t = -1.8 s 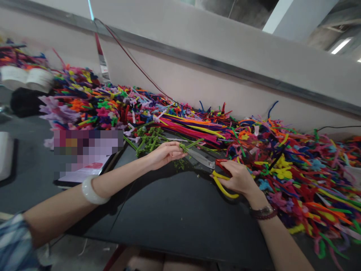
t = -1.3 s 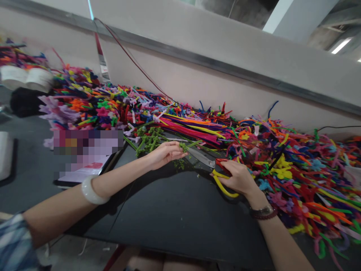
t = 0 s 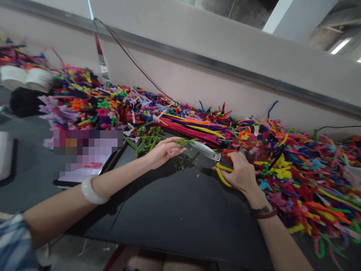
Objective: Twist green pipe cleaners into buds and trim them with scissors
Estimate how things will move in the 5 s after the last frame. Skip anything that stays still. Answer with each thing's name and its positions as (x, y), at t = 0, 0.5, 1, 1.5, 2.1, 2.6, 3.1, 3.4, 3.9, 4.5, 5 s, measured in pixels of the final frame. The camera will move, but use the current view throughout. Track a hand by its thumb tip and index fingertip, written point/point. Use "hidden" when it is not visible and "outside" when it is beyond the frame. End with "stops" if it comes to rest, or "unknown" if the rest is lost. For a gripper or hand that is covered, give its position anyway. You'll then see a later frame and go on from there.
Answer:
scissors with red and yellow handles: (218, 157) (216, 158) (218, 158) (217, 160) (218, 161) (224, 156) (218, 160) (218, 161) (216, 161) stops
green pipe cleaner bud with stem: (184, 142) (183, 145) (186, 153) (185, 161) (183, 162) (185, 160) (186, 164) stops
left hand: (180, 146)/(182, 140) (180, 145)/(180, 142) (182, 148)/(183, 147) (182, 152)/(183, 151) (183, 153)/(182, 153) (181, 151)/(183, 150) (182, 156)/(184, 153) stops
right hand: (217, 166)/(224, 157) (217, 168)/(226, 155) (223, 163)/(229, 155) (225, 163)/(229, 157) (226, 163)/(229, 158) (225, 160)/(233, 154) (225, 162)/(230, 158) (223, 162)/(230, 158) (224, 164)/(227, 158) (222, 168)/(221, 160) (220, 168)/(223, 159)

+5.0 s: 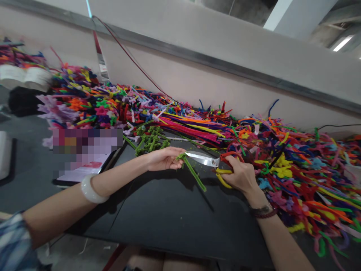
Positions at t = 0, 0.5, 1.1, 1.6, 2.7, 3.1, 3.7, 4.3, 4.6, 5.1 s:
scissors with red and yellow handles: (215, 163) (214, 162) (221, 157) (218, 156) (219, 154) (212, 161) (212, 160) (215, 156) (212, 161) (211, 162)
green pipe cleaner bud with stem: (187, 163) (187, 161) (190, 163) (187, 154) (186, 141) stops
left hand: (183, 155)/(186, 154) (184, 160)/(188, 161) (184, 158)/(186, 158) (182, 155)/(186, 149) (182, 147)/(182, 141) stops
right hand: (220, 167)/(223, 158) (220, 166)/(223, 158) (221, 163)/(226, 156) (224, 160)/(229, 151) (219, 164)/(226, 153) (217, 170)/(219, 159) (219, 168)/(220, 159) (215, 167)/(220, 157) (212, 173)/(216, 161) (212, 175)/(215, 162)

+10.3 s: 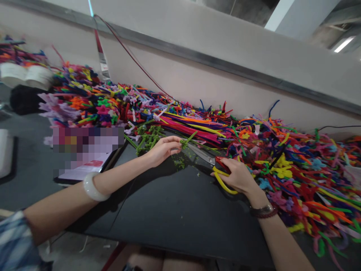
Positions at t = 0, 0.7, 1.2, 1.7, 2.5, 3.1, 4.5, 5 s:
scissors with red and yellow handles: (212, 161) (216, 155) (216, 155) (216, 157) (225, 153) (215, 160) (212, 162) (212, 162)
green pipe cleaner bud with stem: (187, 141) (184, 142) (183, 145) (186, 156) (184, 155) stops
right hand: (213, 174)/(217, 162) (216, 166)/(223, 157) (221, 164)/(227, 155) (221, 165)/(227, 156) (223, 161)/(230, 153) (219, 167)/(226, 157) (215, 170)/(219, 158) (214, 172)/(219, 160)

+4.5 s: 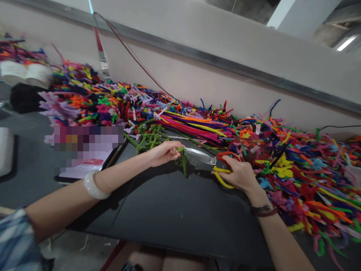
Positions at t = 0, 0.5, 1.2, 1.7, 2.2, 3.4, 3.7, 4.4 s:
scissors with red and yellow handles: (213, 161) (213, 162) (212, 162) (217, 154) (215, 158) (215, 158) (215, 156) (218, 154)
green pipe cleaner bud with stem: (183, 154) (183, 154) (183, 154) (186, 145) (187, 140) (185, 140) stops
left hand: (183, 146)/(181, 147) (183, 146)/(180, 147) (184, 147)/(181, 147) (182, 144)/(182, 141) stops
right hand: (216, 169)/(220, 158) (215, 172)/(220, 159) (215, 172)/(220, 161) (217, 165)/(226, 154) (214, 169)/(221, 159) (217, 168)/(224, 155) (218, 166)/(225, 154) (220, 164)/(227, 154)

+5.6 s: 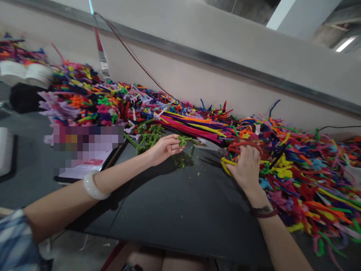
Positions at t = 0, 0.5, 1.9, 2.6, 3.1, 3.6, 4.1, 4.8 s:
scissors with red and yellow handles: (222, 151) (225, 152) (225, 150) (213, 162) stops
right hand: (227, 157)/(236, 147) (236, 159)/(234, 148) (228, 160)/(235, 147) (216, 172)/(217, 163) (216, 174)/(217, 166) (217, 174)/(217, 167) (214, 175)/(216, 167) (213, 174)/(220, 171)

